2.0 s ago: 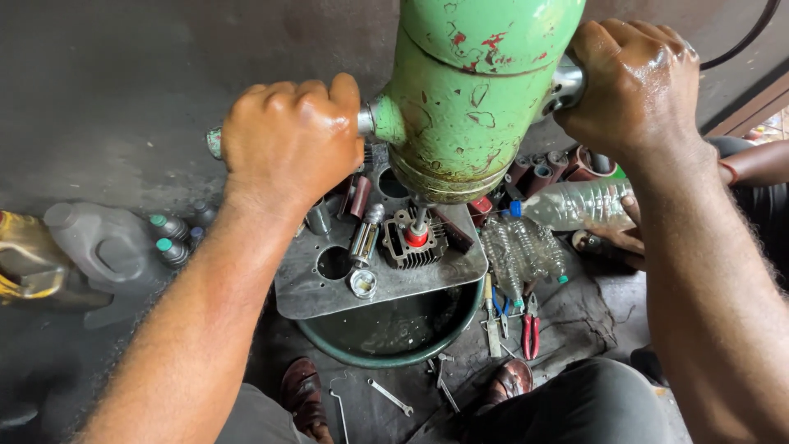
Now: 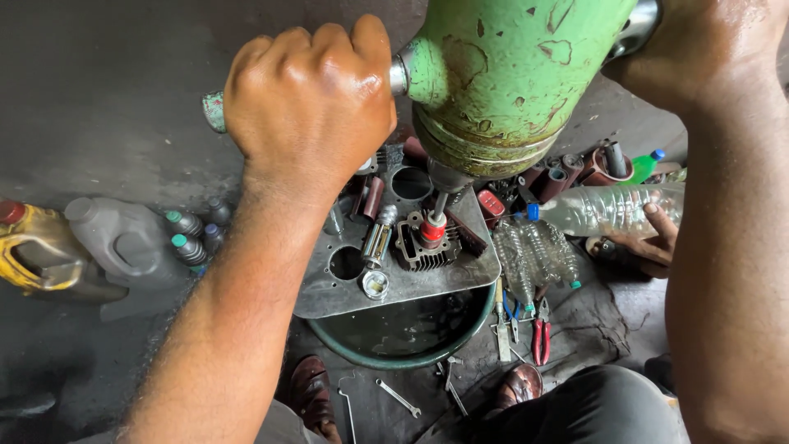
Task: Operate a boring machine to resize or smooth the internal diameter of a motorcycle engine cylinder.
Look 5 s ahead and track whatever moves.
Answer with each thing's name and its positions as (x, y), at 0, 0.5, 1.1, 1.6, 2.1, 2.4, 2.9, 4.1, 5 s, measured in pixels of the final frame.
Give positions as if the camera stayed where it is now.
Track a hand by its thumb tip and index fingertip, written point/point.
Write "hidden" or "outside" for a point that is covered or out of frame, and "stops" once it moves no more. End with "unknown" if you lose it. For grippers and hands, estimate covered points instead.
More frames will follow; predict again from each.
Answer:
green two-handled boring machine: (503, 62) (488, 65) (483, 80) (481, 90) (482, 101) (490, 107) (489, 122) (500, 89) (509, 64)
left hand: (331, 74)/(342, 90) (316, 82)/(327, 88) (330, 97)/(339, 106) (332, 104)/(342, 119) (343, 117)/(348, 132) (347, 125)/(354, 139) (363, 137)/(364, 154) (350, 113)/(348, 121) (337, 72)/(343, 89)

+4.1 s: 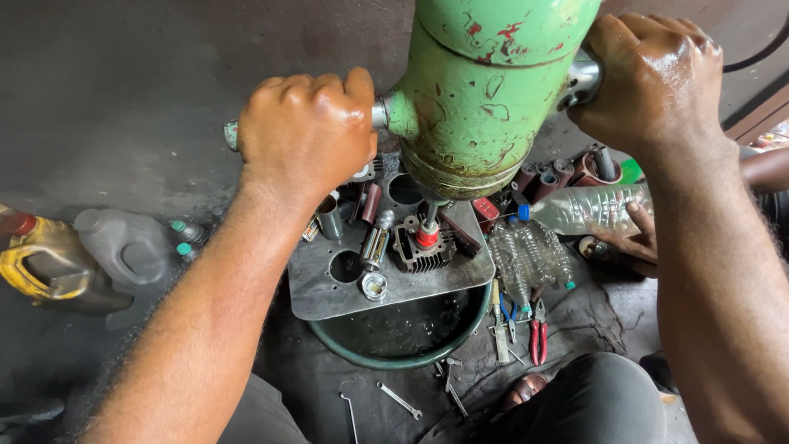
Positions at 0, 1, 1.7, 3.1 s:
green two-handled boring machine: (483, 86) (489, 62) (481, 75) (469, 109)
left hand: (342, 112)/(339, 119) (327, 72)/(332, 87) (320, 91)/(326, 97) (330, 119)/(334, 129)
right hand: (586, 81)/(596, 50) (580, 50)/(600, 6) (604, 81)/(611, 39) (583, 114)/(586, 97)

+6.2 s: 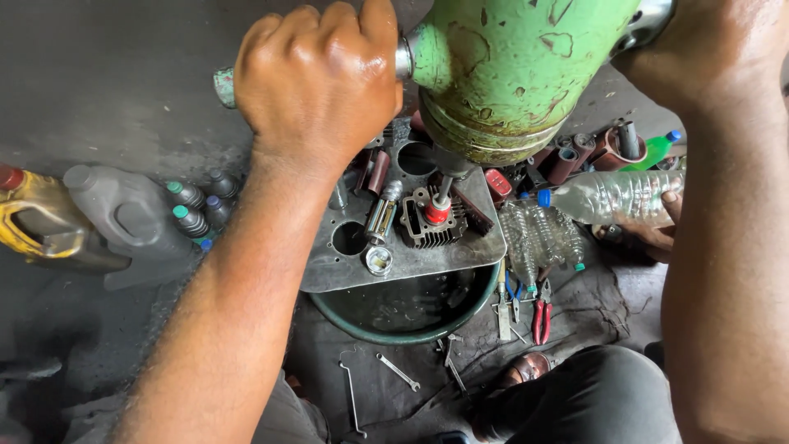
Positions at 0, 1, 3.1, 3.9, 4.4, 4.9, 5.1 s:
green two-handled boring machine: (508, 49) (505, 70) (524, 42) (531, 38) (501, 46) (498, 58) (498, 66)
left hand: (341, 48)/(351, 53) (357, 75)/(360, 88) (368, 34)/(369, 20) (373, 11)/(373, 22) (352, 32)/(358, 16) (346, 58)/(351, 58) (352, 73)/(356, 72)
right hand: (610, 39)/(644, 8) (628, 78)/(638, 30) (634, 26)/(662, 2) unknown

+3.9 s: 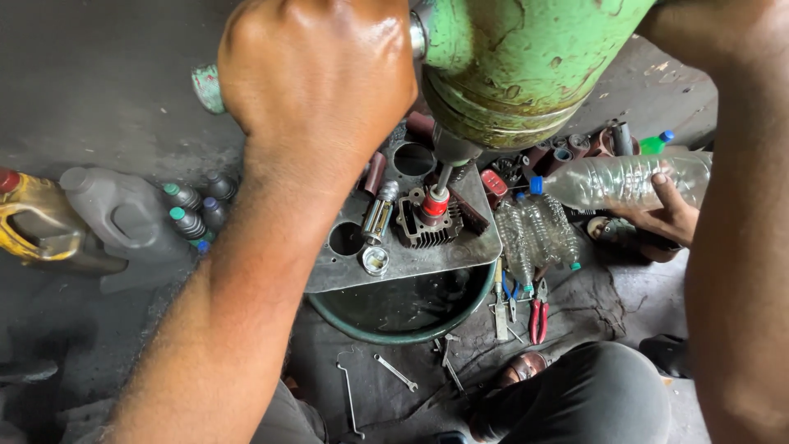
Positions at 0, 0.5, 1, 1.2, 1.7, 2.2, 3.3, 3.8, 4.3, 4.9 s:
green two-handled boring machine: (518, 37) (490, 46) (486, 58) (487, 65) (484, 73) (510, 87) (507, 49) (506, 41) (497, 41) (487, 58)
left hand: (362, 10)/(362, 21) (341, 32)/(348, 16) (336, 58)/(341, 58) (342, 73)/(347, 72) (342, 82)/(346, 88) (378, 107)/(381, 127) (348, 43)/(352, 24) (366, 33)/(359, 17) (336, 24)/(346, 20) (322, 51)/(337, 44)

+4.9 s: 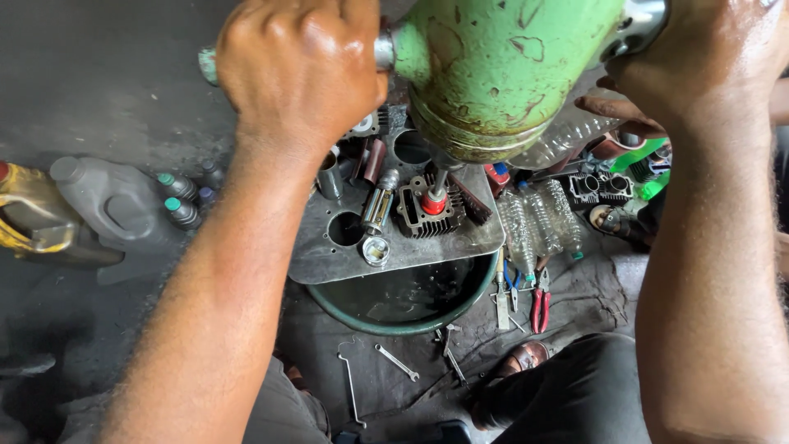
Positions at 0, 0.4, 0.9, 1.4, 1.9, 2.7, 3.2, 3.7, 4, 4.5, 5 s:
green two-handled boring machine: (496, 52) (499, 59) (501, 70) (512, 78) (497, 58) (485, 56) (493, 36) (469, 37) (505, 42) outside outside
left hand: (326, 46)/(342, 39) (342, 66)/(348, 66) (347, 82)/(354, 86) (378, 100)/(376, 114) (362, 86)/(356, 94) (371, 97)/(361, 104) (365, 76)/(371, 102) outside (356, 31)/(369, 20) (400, 17)/outside (439, 257)/(429, 212)
right hand: (629, 57)/(651, 7) (635, 69)/(639, 16) (614, 68)/(633, 42) (581, 61)/(611, 35) (604, 66)/(615, 6) (604, 51)/outside (577, 52)/outside (560, 143)/(632, 101) (581, 147)/(666, 33) (448, 239)/(439, 219) (458, 236)/(461, 217)

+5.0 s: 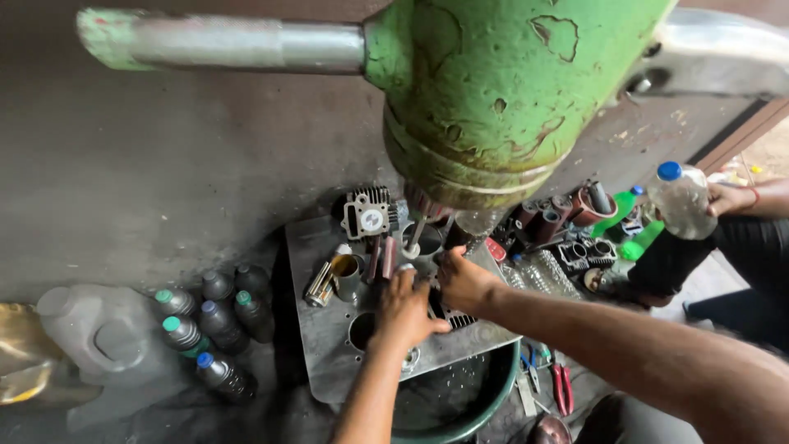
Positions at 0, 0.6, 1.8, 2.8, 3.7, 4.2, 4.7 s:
red-topped abrasive honing mandrel: hidden (372, 300) (299, 335) stops
clear plastic bottle with teal cap: (475, 224) (475, 224) (571, 322) (573, 299) (560, 295) stops
small silver piston: (409, 358) (409, 358) (409, 358) (409, 358) (446, 364) (463, 367) (540, 315)
left hand: (445, 318)/(428, 274) (376, 316)/(361, 300) (449, 341)/(428, 290) (446, 290)/(425, 282) (421, 261)/(423, 255) (385, 343)/(389, 323) (424, 304)/(420, 272)
right hand: (460, 294)/(459, 275) (480, 210)/(507, 177) (532, 310)/(527, 296) (542, 289)/(539, 286) (533, 284)/(527, 279) (524, 306)/(524, 281) (531, 295)/(522, 283)

